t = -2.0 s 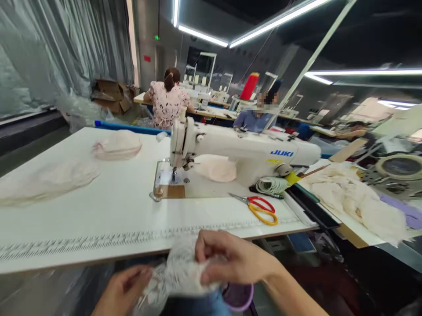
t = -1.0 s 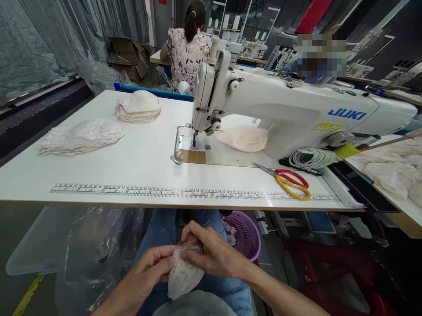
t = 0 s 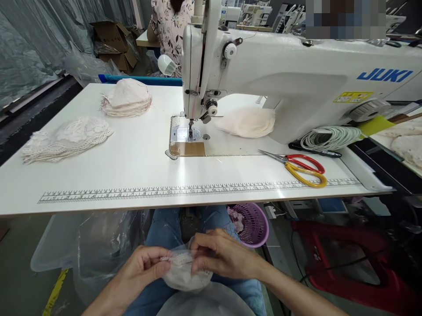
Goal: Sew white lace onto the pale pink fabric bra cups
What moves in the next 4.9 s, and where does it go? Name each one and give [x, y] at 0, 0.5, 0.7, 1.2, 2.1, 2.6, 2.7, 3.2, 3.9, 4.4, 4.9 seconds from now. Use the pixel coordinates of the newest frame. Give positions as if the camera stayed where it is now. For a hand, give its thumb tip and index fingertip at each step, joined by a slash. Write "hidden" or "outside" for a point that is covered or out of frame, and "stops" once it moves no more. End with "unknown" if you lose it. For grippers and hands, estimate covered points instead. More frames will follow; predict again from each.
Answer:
pale pink bra cup with white lace: [185, 271] [174, 275] [171, 280] [177, 280] [175, 278] [174, 280] [174, 278] [180, 281] [180, 272] [183, 275] [186, 276]
left hand: [174, 259]/[182, 259] [169, 263]/[169, 277] [167, 269]/[165, 283] [180, 274]/[176, 285] [175, 291]/[180, 285] [169, 277]/[170, 286] [168, 271]/[169, 282] [173, 290]/[172, 290] [176, 270]/[174, 280] [179, 285]/[181, 281] [177, 285]/[182, 267]
right hand: [189, 271]/[195, 261] [191, 285]/[189, 247] [180, 301]/[174, 267] [187, 292]/[190, 279] [188, 288]/[187, 280] [196, 297]/[192, 283] [191, 303]/[191, 279] [195, 285]/[191, 284] [196, 275]/[191, 274] [192, 280]/[191, 276] [193, 285]/[193, 278]

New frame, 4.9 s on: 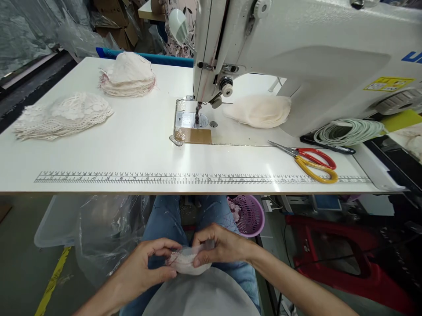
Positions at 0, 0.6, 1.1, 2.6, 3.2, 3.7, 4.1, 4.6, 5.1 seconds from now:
pale pink bra cup with white lace: [187, 261] [185, 259] [185, 261] [175, 272] [176, 267] [180, 265] [177, 265] [178, 269] [172, 275]
left hand: [179, 269]/[183, 252] [184, 265]/[184, 261] [182, 258]/[186, 264] [172, 268]/[179, 266] [171, 268]/[168, 276] [172, 273]/[173, 277] [172, 269]/[173, 276] [173, 274]/[172, 279] [173, 270]/[172, 277]
right hand: [196, 270]/[195, 263] [191, 265]/[194, 258] [192, 267]/[193, 263] [184, 283]/[184, 274] [188, 280]/[189, 269] [195, 267]/[190, 263] [190, 267]/[186, 261] [194, 263]/[190, 261] [184, 275]/[185, 262]

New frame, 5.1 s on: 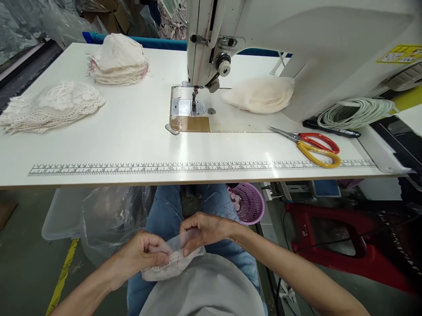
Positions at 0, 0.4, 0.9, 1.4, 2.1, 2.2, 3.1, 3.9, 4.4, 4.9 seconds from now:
pale pink bra cup with white lace: [173, 261] [175, 260] [174, 259] [175, 256] [168, 257] [165, 257] [172, 268] [173, 266] [166, 253] [166, 246]
left hand: [174, 256]/[174, 262] [176, 255]/[174, 261] [175, 256]/[173, 261] [176, 257]/[172, 262] [170, 246]/[167, 255] [168, 244]/[161, 256] [171, 267]/[167, 274] [166, 261]/[166, 266] unknown
right hand: [185, 260]/[186, 248] [185, 256]/[185, 249] [183, 248]/[184, 249] [184, 250]/[185, 247] [180, 236]/[179, 242] [181, 235]/[178, 239] [182, 264]/[182, 256] [184, 251]/[180, 258] [200, 256]/[185, 234] [190, 237]/[181, 234]

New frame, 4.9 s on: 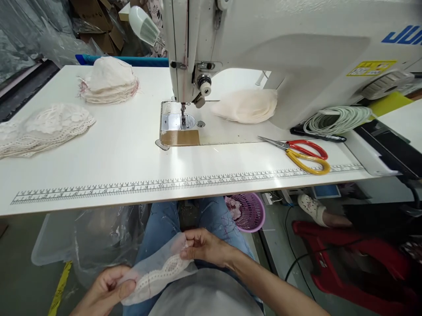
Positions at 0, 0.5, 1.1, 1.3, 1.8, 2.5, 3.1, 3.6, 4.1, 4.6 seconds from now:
pale pink bra cup with white lace: [158, 270] [164, 269] [163, 279] [164, 279] [159, 284] [161, 284] [164, 281] [163, 285] [163, 279] [170, 272]
left hand: [136, 275]/[136, 287] [147, 279]/[148, 289] [157, 280]/[162, 282] [157, 280]/[164, 284] [159, 278]/[165, 276] [154, 281]/[163, 275] [153, 282]/[163, 277] [156, 289]/[168, 281] [156, 288]/[167, 276] [161, 272]/[167, 279]
right hand: [182, 259]/[175, 255] [191, 247]/[185, 254] [180, 269]/[171, 266] [180, 268]/[172, 267] [171, 270]/[167, 269] [174, 267]/[172, 268] [176, 263]/[175, 267] [171, 290]/[169, 282] [169, 285]/[169, 281] [178, 280]/[180, 276]

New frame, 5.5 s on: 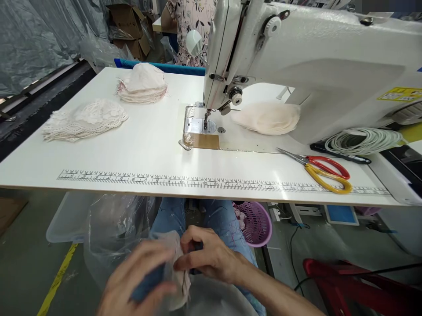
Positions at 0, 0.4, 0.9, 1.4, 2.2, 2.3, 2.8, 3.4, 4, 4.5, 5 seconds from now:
pale pink bra cup with white lace: [177, 270] [176, 255] [179, 247] [184, 255] [182, 272] [181, 271] [177, 266] [173, 268] [179, 268] stops
left hand: [170, 273]/[173, 243] [182, 249]/[180, 253] [173, 247]/[179, 248] [179, 256]/[181, 256] [169, 278]/[178, 282] [168, 279]/[178, 281] [159, 278]/[176, 270] [155, 277]/[176, 262] [179, 270]/[166, 273] [178, 275]/[170, 279] [178, 269]/[173, 280]
right hand: [184, 257]/[175, 270] [191, 241]/[181, 237] [187, 248]/[191, 244] [191, 247]/[197, 241] [190, 255]/[192, 253] [189, 254]/[192, 253] [186, 253]/[188, 251] [186, 248]/[189, 248] [178, 259]/[185, 261] [181, 269]/[187, 265] [181, 273]/[187, 268]

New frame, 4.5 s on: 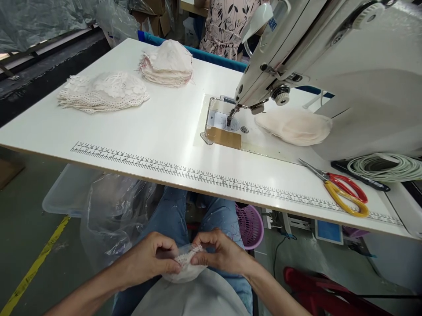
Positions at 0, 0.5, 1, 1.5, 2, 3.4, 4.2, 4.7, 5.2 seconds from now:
pale pink bra cup with white lace: [185, 265] [185, 265] [184, 265] [187, 257] [188, 259] [187, 265] [194, 269] [207, 272] [232, 269]
left hand: [184, 268]/[174, 271] [184, 263]/[177, 272] [182, 259]/[176, 270] [183, 257]/[178, 267] [185, 260]/[184, 265] [184, 261]/[176, 270] [204, 266]/[191, 270] [216, 266]/[192, 273] [240, 263]/[215, 259]
right hand: [190, 264]/[192, 260] [189, 268]/[192, 262] [190, 265]/[192, 265] [191, 269]/[191, 261] [190, 264]/[191, 261] [191, 263]/[192, 263] [200, 270]/[200, 263] [207, 267]/[211, 263] [365, 200]/[350, 191]

